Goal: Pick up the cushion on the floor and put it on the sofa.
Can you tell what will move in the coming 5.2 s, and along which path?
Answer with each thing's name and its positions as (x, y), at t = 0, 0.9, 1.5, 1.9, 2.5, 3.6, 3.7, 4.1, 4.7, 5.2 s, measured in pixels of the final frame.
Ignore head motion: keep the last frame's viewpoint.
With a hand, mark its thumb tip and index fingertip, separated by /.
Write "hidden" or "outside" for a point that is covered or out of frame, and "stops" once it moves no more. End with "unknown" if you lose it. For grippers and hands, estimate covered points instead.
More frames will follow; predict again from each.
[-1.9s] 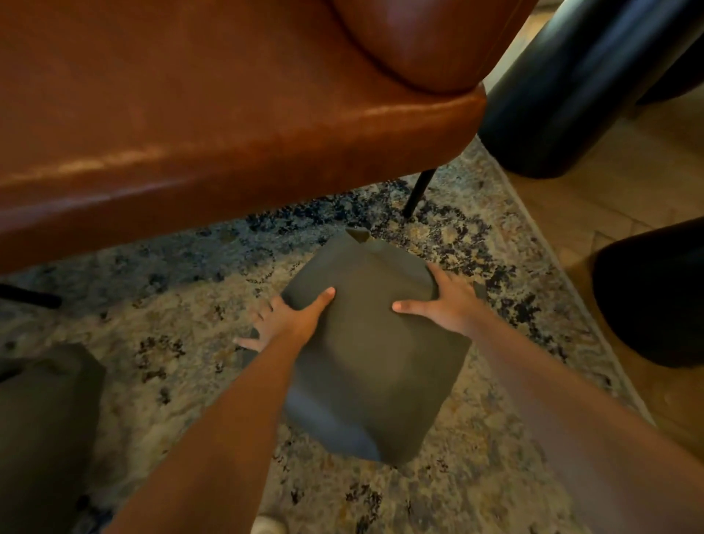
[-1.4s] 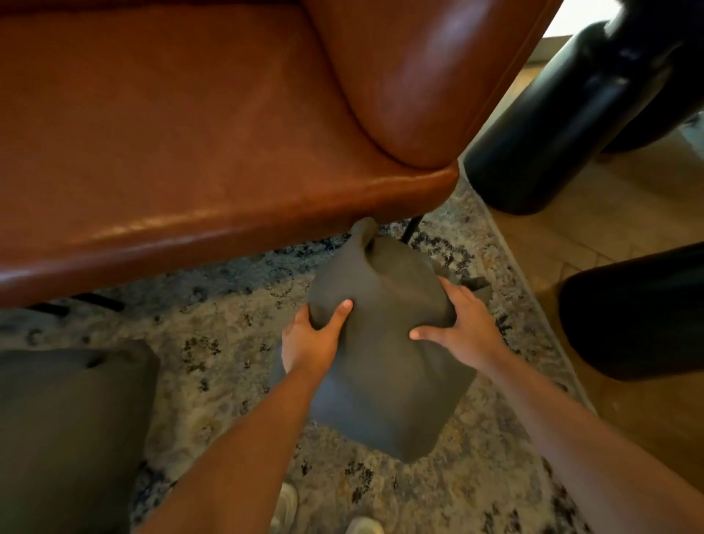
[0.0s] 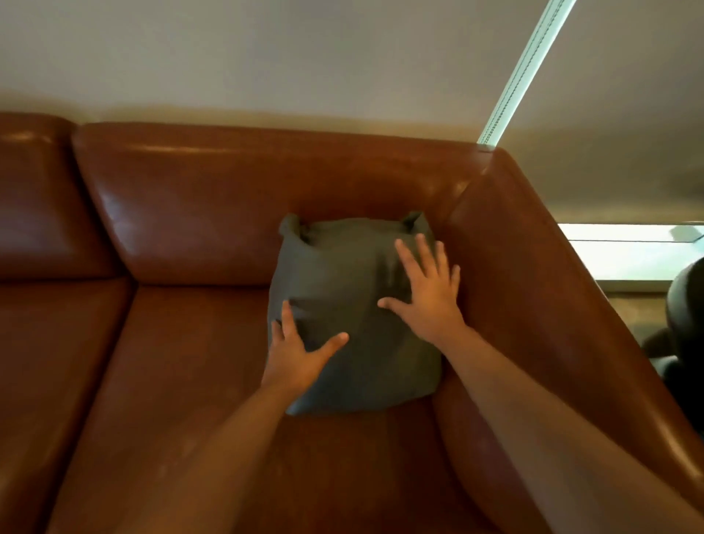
grey-green cushion: (357, 313) (382, 305) stops
grey-green cushion: outside outside outside outside outside (63, 444) (84, 409) (153, 315) (218, 287) (222, 290)
left hand: (348, 327)/(284, 301) (234, 356)/(171, 323) outside outside outside outside outside outside/(1, 301) (110, 290)/(84, 256) (18, 312)/outside
right hand: (377, 300)/(403, 240) (313, 356)/(372, 329) outside outside outside outside/(92, 461) outside/(129, 401) (93, 352)/(200, 287) (199, 299)/(261, 267) (125, 308)/(191, 272)

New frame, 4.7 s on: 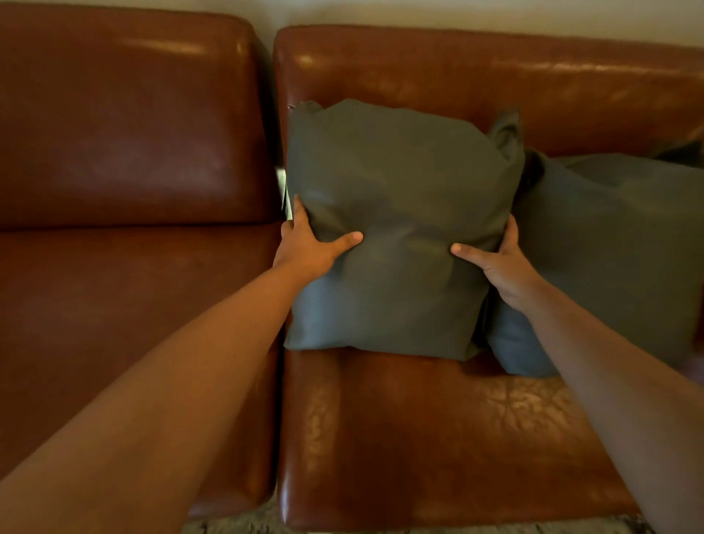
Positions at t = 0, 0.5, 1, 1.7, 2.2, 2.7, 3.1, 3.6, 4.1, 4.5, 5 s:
grey-green cushion: outside outside outside outside outside outside outside (38, 361) (171, 227) (180, 227) (159, 229)
left hand: (365, 234)/(302, 195) (301, 257)/(224, 226) outside outside outside outside outside outside outside (19, 200)/outside (79, 186)/(61, 109)
right hand: (451, 246)/(500, 210) (407, 254)/(476, 213) outside/(5, 417) outside outside outside outside outside/(66, 378) (134, 258)/(231, 208) (148, 240)/(231, 203) (121, 230)/(208, 180)

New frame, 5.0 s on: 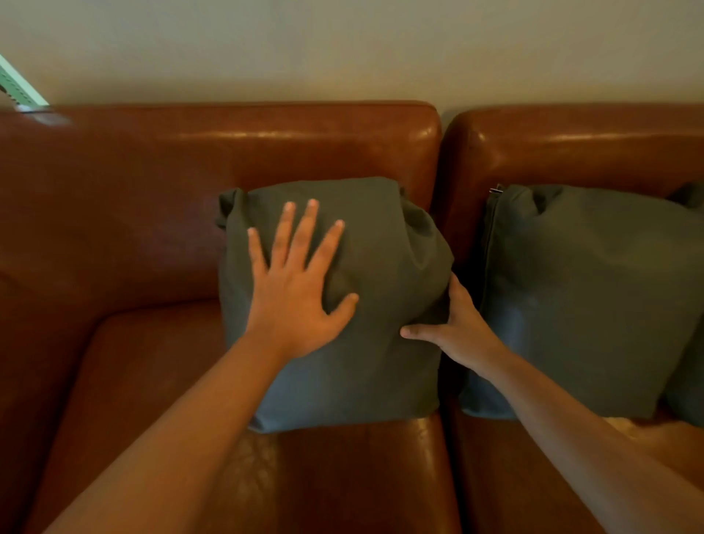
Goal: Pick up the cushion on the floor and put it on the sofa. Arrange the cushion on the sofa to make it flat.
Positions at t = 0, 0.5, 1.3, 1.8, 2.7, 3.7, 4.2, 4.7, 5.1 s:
grey-green cushion: (336, 304) (336, 304) (339, 297) (339, 294) (339, 298) (331, 291) stops
left hand: (361, 297)/(341, 224) (377, 311)/(357, 242) (376, 304)/(353, 238) (375, 301)/(353, 236) (288, 241)/(282, 223) (190, 197)/(199, 190) (214, 207)/(218, 212) (181, 205)/(186, 211) (209, 200)/(198, 188)
right hand: (395, 335)/(425, 266) (399, 190)/(395, 178) (446, 197)/(441, 186) (444, 191)/(463, 186) (463, 191)/(477, 184) (306, 267)/(321, 224) (307, 269)/(323, 227) stops

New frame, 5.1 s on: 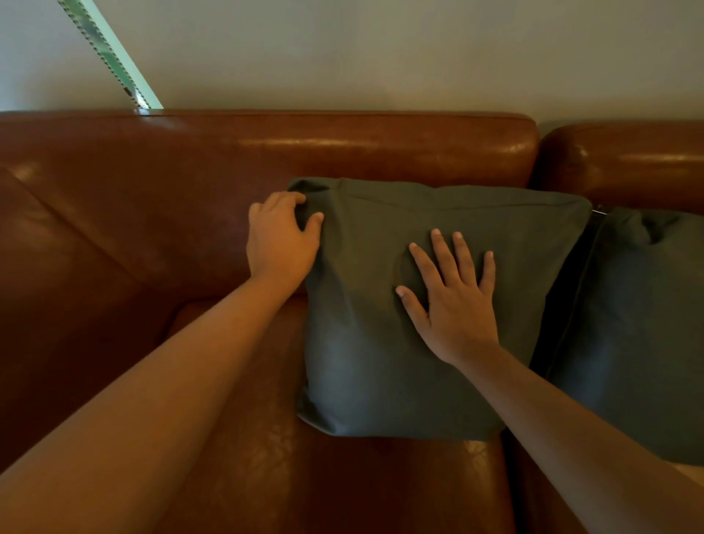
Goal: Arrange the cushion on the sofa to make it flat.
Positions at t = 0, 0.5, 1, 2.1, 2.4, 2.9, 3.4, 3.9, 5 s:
left hand: (313, 207)/(300, 195) (308, 245)/(307, 226) (276, 238)/(281, 232) (309, 203)/(300, 206) (283, 196)/(291, 205) (322, 210)/(313, 197) (311, 196)/(303, 184) (286, 186)/(274, 183) (337, 185)/(339, 185)
right hand: (403, 283)/(417, 243) (402, 290)/(417, 247) (365, 244)/(365, 231) (355, 217)/(355, 199) (366, 224)/(369, 210) (377, 202)/(379, 193) (398, 199)/(402, 198) (402, 199)/(405, 197) (548, 197)/(544, 201)

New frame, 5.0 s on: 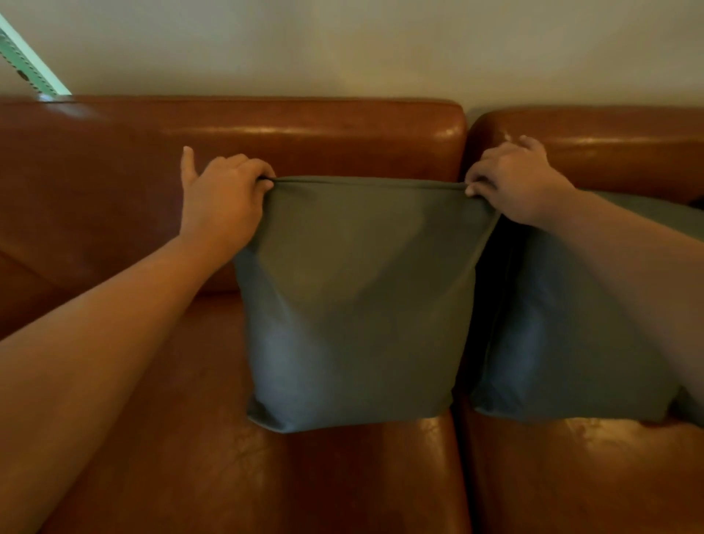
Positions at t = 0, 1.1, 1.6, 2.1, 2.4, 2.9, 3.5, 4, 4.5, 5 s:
grey-green cushion: (361, 297) (365, 269) (373, 271) (379, 269) (373, 267) (372, 263) (383, 278) (374, 275) (358, 278) (364, 280)
left hand: (260, 173)/(264, 174) (392, 293)/(381, 243) (426, 340)/(426, 279) (444, 371)/(467, 325) (445, 368)/(456, 319) (445, 364)/(460, 316) (417, 327)/(423, 298) (249, 413)/(253, 407) (264, 415)/(267, 419) (267, 433)/(261, 418)
right hand: (471, 180)/(469, 183) (397, 289)/(410, 240) (471, 414)/(463, 411) (443, 398)/(446, 390) (442, 398)/(441, 400) (456, 402)/(447, 399) (371, 410)/(387, 369) (290, 376)/(263, 334) (286, 367)/(266, 325) (285, 367)/(264, 325)

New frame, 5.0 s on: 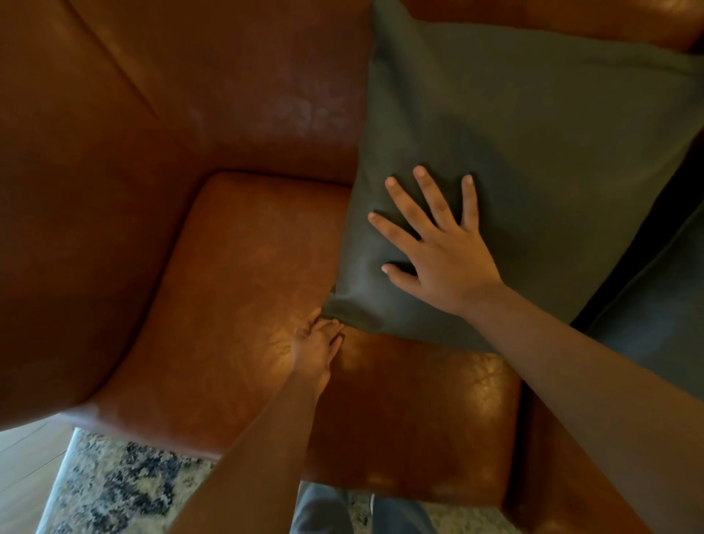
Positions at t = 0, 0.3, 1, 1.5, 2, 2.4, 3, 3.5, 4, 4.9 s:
grey-green cushion: (506, 185) (506, 185) (503, 194) (495, 179) (491, 175) (502, 176) (486, 177) (492, 178) (491, 169) (496, 180)
left hand: (339, 326)/(333, 311) (338, 327)/(339, 321) (379, 234)/(346, 202) (504, 187)/(504, 114) (499, 177)/(498, 109) (497, 225)/(504, 164) (484, 211)/(490, 160) (485, 219)/(488, 162) (464, 235)/(466, 185) (534, 234)/(517, 187)
right hand: (387, 261)/(377, 208) (388, 258)/(378, 207) (443, 222)/(470, 155) (520, 190)/(576, 125) (507, 184)/(555, 127) (518, 202)/(578, 142) (489, 209)/(525, 161) (491, 239)/(529, 184) (479, 237)/(518, 185) (643, 233)/(671, 177)

